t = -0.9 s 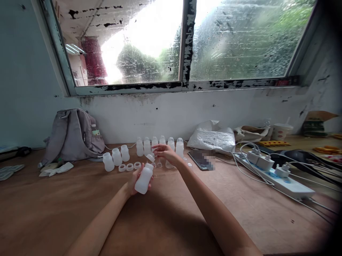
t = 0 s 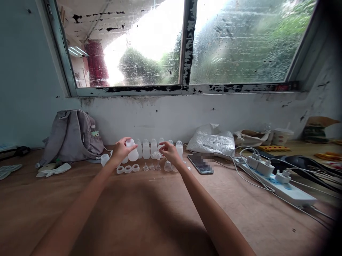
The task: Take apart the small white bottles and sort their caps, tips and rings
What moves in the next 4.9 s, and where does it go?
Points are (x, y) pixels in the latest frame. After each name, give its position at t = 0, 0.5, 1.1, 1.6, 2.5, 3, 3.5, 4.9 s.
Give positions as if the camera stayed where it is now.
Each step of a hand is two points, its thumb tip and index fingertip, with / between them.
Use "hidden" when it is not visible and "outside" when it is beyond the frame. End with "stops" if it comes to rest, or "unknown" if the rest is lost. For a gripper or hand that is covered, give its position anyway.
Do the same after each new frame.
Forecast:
white screw ring: (157, 155) (154, 168) (151, 176) (146, 176) (140, 183) (121, 178) (116, 175) (118, 178)
clear silicone tip: (159, 151) (155, 162) (151, 172) (148, 172) (145, 177) (144, 174) stops
left hand: (137, 146)/(132, 141) (137, 147)/(132, 143) (136, 148)/(130, 146) (141, 164)/(142, 161) (141, 188)/(143, 183) (126, 178)/(124, 176) (123, 176)/(123, 169) (137, 145)/(138, 140)
right hand: (161, 150)/(159, 145) (155, 162)/(152, 158) (151, 177)/(149, 172) (148, 174)/(147, 172) (148, 174)/(146, 171) (149, 175)/(144, 172) (147, 175)/(145, 170) (159, 177)/(157, 177)

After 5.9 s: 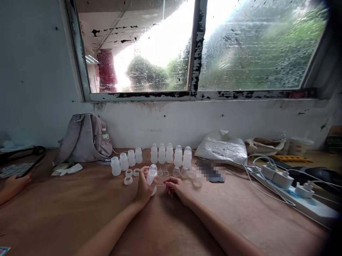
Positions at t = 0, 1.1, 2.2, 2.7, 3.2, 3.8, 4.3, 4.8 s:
white bottle body: (152, 181) (165, 210) (165, 197) (163, 192) (163, 193) (159, 204) (153, 204) (152, 196)
clear dome cap: (153, 169) (194, 164) (187, 180) stops
white screw ring: (153, 173) (175, 196) (168, 184) (170, 185) (172, 185) (171, 189) (167, 191) (163, 185)
clear silicone tip: hidden (180, 191) hidden hidden (175, 183) (175, 185) (172, 189) (167, 181)
left hand: (156, 178)/(150, 169) (169, 214)/(177, 209) (170, 201)/(169, 192) (165, 198)/(164, 183) (167, 200)/(167, 184) (163, 204)/(172, 203) (156, 198)/(169, 208) (157, 184)/(163, 198)
right hand: (165, 183)/(164, 183) (191, 161)/(191, 164) (164, 179)/(167, 186) (165, 179)/(169, 184) (167, 180)/(172, 186) (168, 183)/(170, 188) (164, 191)/(166, 191) (165, 184)/(165, 184)

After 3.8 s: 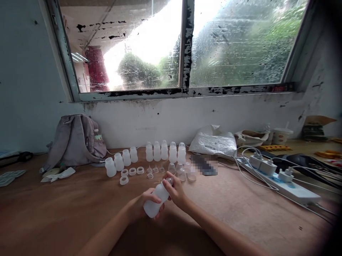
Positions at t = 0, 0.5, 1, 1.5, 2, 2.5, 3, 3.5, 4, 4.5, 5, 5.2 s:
white bottle body: (156, 202) (150, 203) (149, 195) (150, 197) (151, 199) (151, 198) (155, 188) (154, 187) (154, 186) (150, 184) (143, 176) (140, 165)
white screw ring: (167, 186) (163, 189) (158, 182) (161, 185) (162, 187) (162, 185) (162, 184) (161, 181) (163, 181) (167, 174) (166, 186) (166, 189)
clear silicone tip: (170, 182) (167, 186) (162, 179) (165, 182) (167, 183) (167, 182) (165, 181) (165, 177) (167, 177) (171, 170) (169, 182) (168, 184)
left hand: (159, 202)/(168, 200) (152, 196)/(165, 205) (152, 182)/(159, 196) (154, 185)/(160, 198) (156, 188)/(159, 201) (156, 185)/(161, 192) (160, 194)/(159, 181) (160, 192)/(158, 178) (160, 191)/(159, 179) (152, 181)/(152, 171) (144, 175)/(142, 165) (143, 165)/(141, 158)
right hand: (163, 181)/(165, 185) (160, 189)/(162, 188) (161, 181)/(161, 181) (167, 183)/(163, 180) (167, 180)/(170, 185) (168, 178)/(170, 182) (162, 181)/(164, 181) (165, 175)/(166, 176) (166, 173)/(169, 176) (171, 168)/(171, 169) (167, 179)/(168, 182) (168, 181)/(167, 183)

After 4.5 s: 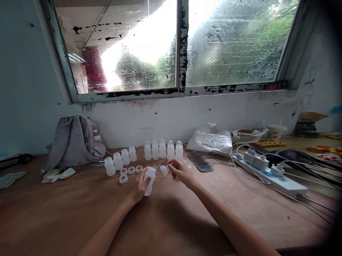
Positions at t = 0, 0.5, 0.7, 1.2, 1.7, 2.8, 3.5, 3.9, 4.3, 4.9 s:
white bottle body: (149, 181) (141, 174) (138, 163) (140, 154) stops
white bottle body: (148, 151) (148, 151) (148, 151) (148, 151) (148, 151) (148, 151) (148, 151) (148, 151) (148, 151) (147, 159)
white screw ring: (164, 171) (164, 183) (164, 185) (165, 185) (161, 183) (148, 185) (130, 177) stops
clear silicone tip: (168, 167) (166, 178) (165, 181) (166, 180) (163, 180) (157, 178) (157, 177) (155, 173) stops
clear dome cap: (148, 143) (148, 143) (148, 143) (148, 143) (148, 143) (148, 143) (148, 143) (148, 143) (148, 143) (146, 152)
white screw ring: (148, 146) (148, 146) (148, 146) (148, 146) (148, 146) (148, 146) (148, 146) (148, 146) (148, 146) (146, 155)
left hand: (150, 178)/(150, 168) (143, 172)/(140, 163) (141, 163)/(140, 156) (143, 151)/(141, 148) (148, 162)/(147, 157) (147, 188)/(150, 182) (133, 180)/(133, 178) (134, 178)/(132, 177) (142, 156)/(142, 151) (148, 155)/(148, 149)
right hand: (168, 165)/(168, 166) (165, 176)/(166, 179) (165, 178)/(165, 180) (165, 181)/(164, 180) (163, 183)/(162, 180) (158, 179)/(158, 176) (161, 177)/(159, 174) (157, 173)/(157, 171) (159, 173)/(158, 170) (161, 168)/(161, 163)

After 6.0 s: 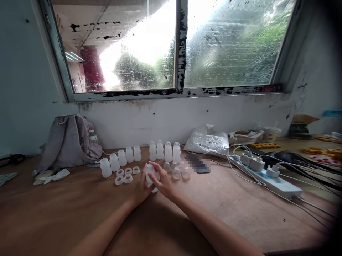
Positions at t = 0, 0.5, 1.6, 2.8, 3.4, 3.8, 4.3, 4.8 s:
white bottle body: (151, 179) (151, 187) (147, 187) (147, 191) (142, 187) (146, 188) (144, 165) (145, 151)
clear dome cap: (150, 169) (156, 166) (168, 158) (169, 173) stops
white screw ring: (150, 173) (154, 173) (153, 173) (154, 175) (151, 174) (152, 174) (161, 163) (159, 166)
clear silicone tip: hidden hidden (155, 167) hidden (155, 169) (156, 169) (165, 160) (162, 163)
left hand: (155, 182)/(149, 165) (153, 178)/(159, 183) (150, 180)/(156, 183) (147, 174)/(158, 184) (143, 172)/(155, 181) (149, 180)/(154, 176) (146, 163)/(142, 153) (148, 151)/(147, 145)
right hand: (150, 173)/(149, 163) (154, 166)/(153, 163) (167, 157)/(168, 155) (151, 168)/(151, 173) (155, 165)/(159, 170) (156, 164)/(157, 167) (166, 157)/(165, 159) (163, 161)/(162, 164)

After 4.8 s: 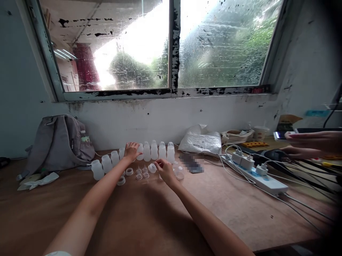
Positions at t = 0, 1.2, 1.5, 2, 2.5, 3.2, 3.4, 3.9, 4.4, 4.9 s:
white screw ring: (152, 168) (142, 181) (141, 182) (140, 181) (138, 182) (128, 180) (127, 179) (127, 178) hidden hidden
clear silicone tip: (156, 164) (145, 177) (145, 178) (144, 179) (145, 180) (151, 176) stops
left hand: (142, 152)/(140, 147) (142, 185)/(142, 179) (142, 185)/(141, 180) (141, 185)/(141, 178) (140, 186)/(140, 178) (130, 182)/(128, 180) (129, 181)/(129, 177) (128, 177)/(127, 175) (129, 178)/(131, 176) (128, 177)/(132, 172)
right hand: (156, 163)/(155, 166) (146, 180)/(144, 178) (147, 181)/(144, 179) (146, 181)/(142, 177) (145, 182)/(141, 178) (154, 177)/(150, 172) (155, 177)/(151, 173) (153, 175)/(150, 171) (146, 154)/(146, 146) (143, 148)/(147, 142)

